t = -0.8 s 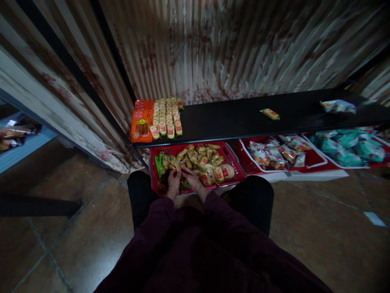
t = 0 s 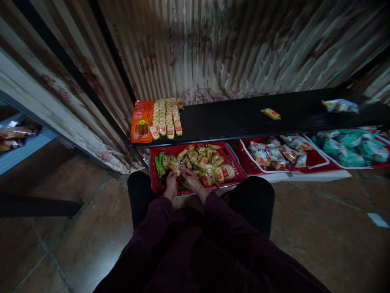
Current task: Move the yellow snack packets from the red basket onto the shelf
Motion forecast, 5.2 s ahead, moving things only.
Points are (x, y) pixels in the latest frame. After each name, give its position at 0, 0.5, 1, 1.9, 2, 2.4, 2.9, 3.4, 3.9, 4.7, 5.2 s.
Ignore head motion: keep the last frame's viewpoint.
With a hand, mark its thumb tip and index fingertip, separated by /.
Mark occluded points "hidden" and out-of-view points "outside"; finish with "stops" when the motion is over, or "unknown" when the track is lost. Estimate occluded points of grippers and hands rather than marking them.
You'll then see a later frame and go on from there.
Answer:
yellow snack packet with red label: (176, 169) (177, 169) (177, 166) (176, 156) (176, 155) (167, 148) (164, 140) (163, 136) (162, 131) stops
left hand: (178, 173)/(176, 171) (178, 173)/(177, 172) (180, 171)/(178, 169) (175, 168)/(175, 161) (173, 165)/(174, 159) (165, 158)/(165, 153) (162, 151)/(163, 147) (161, 145)/(162, 141) (160, 142)/(161, 136) (162, 142)/(164, 136) (162, 141)/(165, 136)
right hand: (181, 173)/(180, 170) (182, 172)/(180, 171) (182, 172)/(180, 170) (178, 161)/(178, 158) (177, 159)/(176, 156) (169, 154)/(171, 147) (166, 147)/(168, 143) (166, 143)/(167, 139) (167, 141)/(164, 135) (168, 143)/(165, 135) (170, 145)/(165, 136)

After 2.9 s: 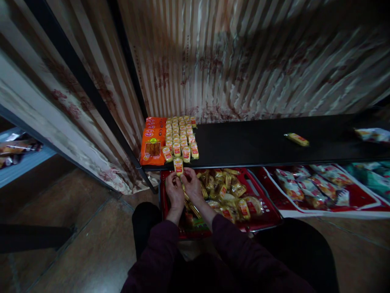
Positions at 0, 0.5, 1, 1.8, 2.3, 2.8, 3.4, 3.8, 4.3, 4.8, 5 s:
yellow snack packet with red label: (179, 166) (177, 162) (176, 156) (177, 154) (178, 154) (178, 155) (177, 155) stops
left hand: (177, 180)/(177, 175) (175, 173)/(176, 168) (173, 168)/(175, 160) (175, 168)/(177, 160) (176, 167)/(178, 160) (176, 166)/(177, 160) (175, 165)/(175, 159) (173, 164)/(172, 158) stops
right hand: (182, 176)/(183, 171) (182, 170)/(181, 165) (182, 168)/(179, 160) (183, 170)/(179, 160) (185, 172)/(180, 161) (186, 168)/(184, 157) (185, 168)/(182, 157) (184, 168)/(180, 157) (181, 165)/(179, 155) stops

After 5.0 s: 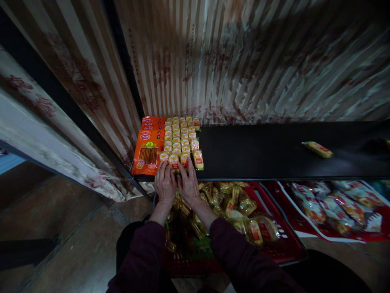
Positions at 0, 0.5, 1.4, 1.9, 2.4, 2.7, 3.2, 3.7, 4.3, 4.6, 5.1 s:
left hand: (171, 172)/(172, 164) (171, 173)/(172, 165) (172, 173)/(174, 164) (176, 176)/(180, 167) (172, 177)/(175, 166) (172, 173)/(165, 160) (172, 171)/(168, 159) (167, 166)/(166, 154) (166, 164)/(169, 154) (168, 165)/(167, 153) (174, 172)/(172, 159)
right hand: (181, 176)/(178, 162) (181, 176)/(182, 162) (184, 178)/(184, 163) (198, 171)/(203, 158) (197, 167)/(204, 153) (196, 166)/(201, 154) (195, 166)/(198, 156) (193, 166)/(197, 155) stops

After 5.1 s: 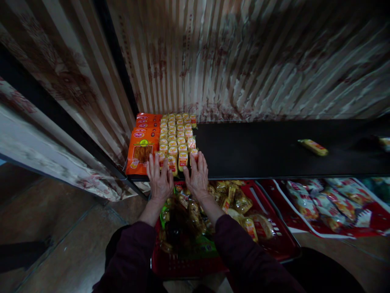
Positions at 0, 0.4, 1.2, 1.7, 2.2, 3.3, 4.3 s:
yellow snack packet with red label: (172, 165) (172, 164) (174, 162) (173, 162) (173, 163) (172, 165) (173, 157)
left hand: (170, 171)/(168, 159) (176, 176)/(173, 163) (174, 176)/(173, 160) (172, 175)/(172, 160) (170, 171)/(171, 159) (171, 172)/(172, 159) (181, 209)/(189, 199)
right hand: (186, 167)/(191, 155) (186, 167)/(189, 156) (186, 167)/(191, 155) (186, 167)/(190, 155) (186, 167)/(190, 155) (187, 167)/(192, 155) (196, 217)/(192, 200)

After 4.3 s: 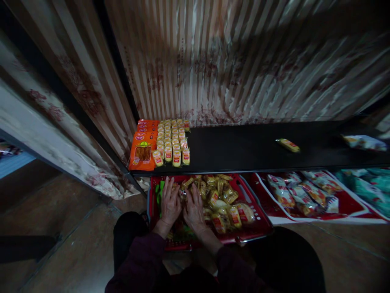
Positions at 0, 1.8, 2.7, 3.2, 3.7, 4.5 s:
yellow snack packet with red label: hidden hidden hidden (182, 186) (186, 194) (193, 197)
left hand: (175, 197)/(181, 188) (188, 192)/(186, 191) (184, 187)/(184, 187) (183, 188)/(183, 189) (190, 201)/(186, 200) (194, 206)/(191, 204)
right hand: (187, 205)/(184, 190) (191, 184)/(187, 179) (188, 187)/(185, 184) (185, 189)/(181, 187) (192, 199)/(189, 192) (198, 204)/(195, 196)

